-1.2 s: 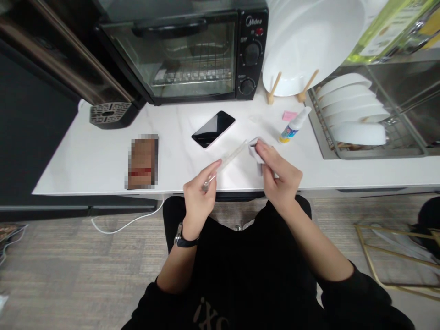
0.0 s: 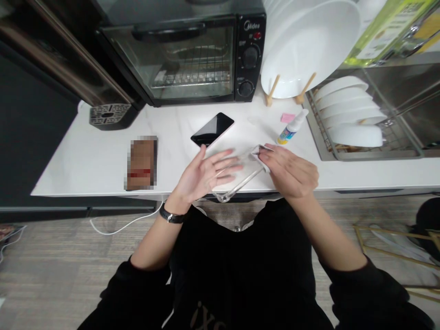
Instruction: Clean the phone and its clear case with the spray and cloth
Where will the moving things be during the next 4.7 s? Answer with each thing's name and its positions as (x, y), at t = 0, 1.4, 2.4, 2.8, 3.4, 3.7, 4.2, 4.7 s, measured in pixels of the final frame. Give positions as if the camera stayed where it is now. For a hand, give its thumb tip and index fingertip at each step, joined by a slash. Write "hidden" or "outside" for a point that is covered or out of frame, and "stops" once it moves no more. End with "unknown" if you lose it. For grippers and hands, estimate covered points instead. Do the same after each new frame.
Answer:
clear phone case: (238, 174) (238, 159) (237, 161) (237, 160) (237, 161) (237, 161) (234, 158) (238, 165)
light gray cloth: (260, 155) (250, 154) (245, 147) (238, 142) (241, 145) (239, 140) (238, 169) (241, 145)
left hand: (206, 147)/(236, 153) (222, 141)/(225, 126) (222, 144)/(228, 129) (223, 145)/(230, 132) (222, 143)/(228, 129) (225, 143)/(234, 131) (217, 144)/(221, 129) (227, 144)/(234, 130)
right hand: (263, 167)/(260, 159) (238, 183)/(241, 150) (234, 191)/(237, 147) (219, 203)/(222, 144) (232, 186)/(233, 148) (221, 191)/(223, 142) (235, 208)/(232, 177) (234, 182)/(241, 134)

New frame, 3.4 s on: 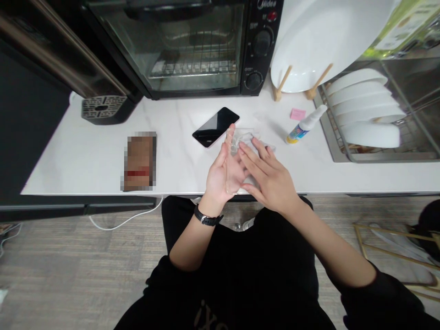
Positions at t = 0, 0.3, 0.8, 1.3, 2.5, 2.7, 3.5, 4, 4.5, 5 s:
light gray cloth: (248, 145) (247, 140) (244, 171) (249, 145) (234, 151) (228, 160) (234, 152) (251, 154) (233, 151) (250, 152)
right hand: (237, 188)/(239, 148) (226, 195)/(229, 141) (240, 211)/(238, 180) (240, 185)/(249, 132) (211, 208)/(223, 151) (212, 233)/(220, 172) (210, 210)/(222, 154) (229, 197)/(242, 148) (210, 208)/(222, 153) (229, 200)/(242, 151)

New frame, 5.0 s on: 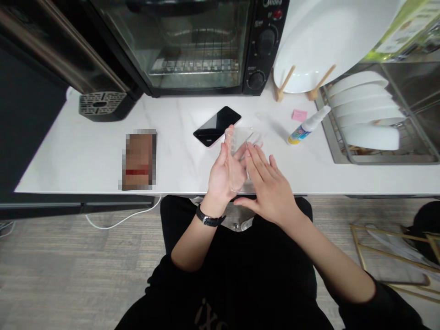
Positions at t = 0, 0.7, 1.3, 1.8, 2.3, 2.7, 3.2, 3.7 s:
clear phone case: (244, 160) (241, 159) (244, 160) (240, 157) (244, 160) (244, 119) (245, 155) (243, 159)
light gray cloth: (252, 152) (235, 163) (251, 133) (235, 161) (242, 147) (263, 176) (285, 160) (289, 161)
left hand: (225, 140)/(230, 126) (222, 143)/(226, 128) (228, 141)/(234, 126) (220, 143)/(223, 128) (228, 140)/(234, 127) (241, 121)/(247, 94) (270, 164)/(271, 138) (230, 131)/(213, 122)
right hand: (230, 200)/(244, 151) (216, 233)/(225, 173) (227, 185)/(242, 134) (214, 230)/(224, 173) (226, 188)/(238, 139) (275, 188)/(268, 170) (294, 169)/(290, 154) (290, 165)/(282, 158)

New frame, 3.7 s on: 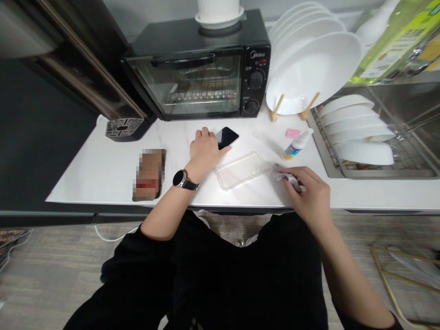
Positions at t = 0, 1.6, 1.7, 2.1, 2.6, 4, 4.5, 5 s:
light gray cloth: (285, 176) (249, 148) (230, 169) (228, 173) (232, 164) (248, 147) (247, 163) (228, 164)
pink smartphone with black screen: (221, 140) (237, 161) (238, 158) (241, 150) (243, 153) (240, 160) (241, 153) hidden
left hand: (230, 149)/(216, 140) (245, 139)/(264, 149) unknown
right hand: (285, 180)/(278, 173) (238, 179)/(249, 140) (222, 203)/(226, 163) (223, 205)/(225, 168) (221, 193)/(231, 151) (230, 181)/(249, 138) (236, 192)/(253, 151) (216, 202)/(228, 157)

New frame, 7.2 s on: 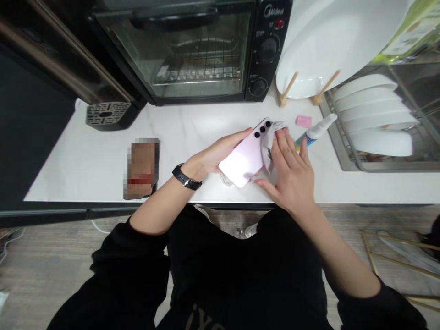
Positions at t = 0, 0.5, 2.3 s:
light gray cloth: (270, 147) (234, 166) (226, 168)
pink smartphone with black screen: (247, 154) (250, 144) (252, 136)
left hand: (251, 126)/(264, 128) (249, 125)/(267, 132) (249, 121)/(272, 135)
right hand: (251, 179)/(268, 134) (223, 207)/(231, 160) (224, 194)/(227, 163)

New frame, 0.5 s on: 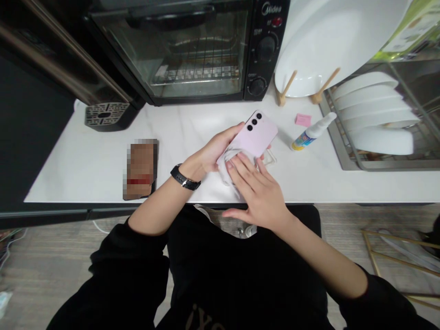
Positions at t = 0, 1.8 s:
right hand: (222, 208)/(229, 160) (223, 194)/(225, 164)

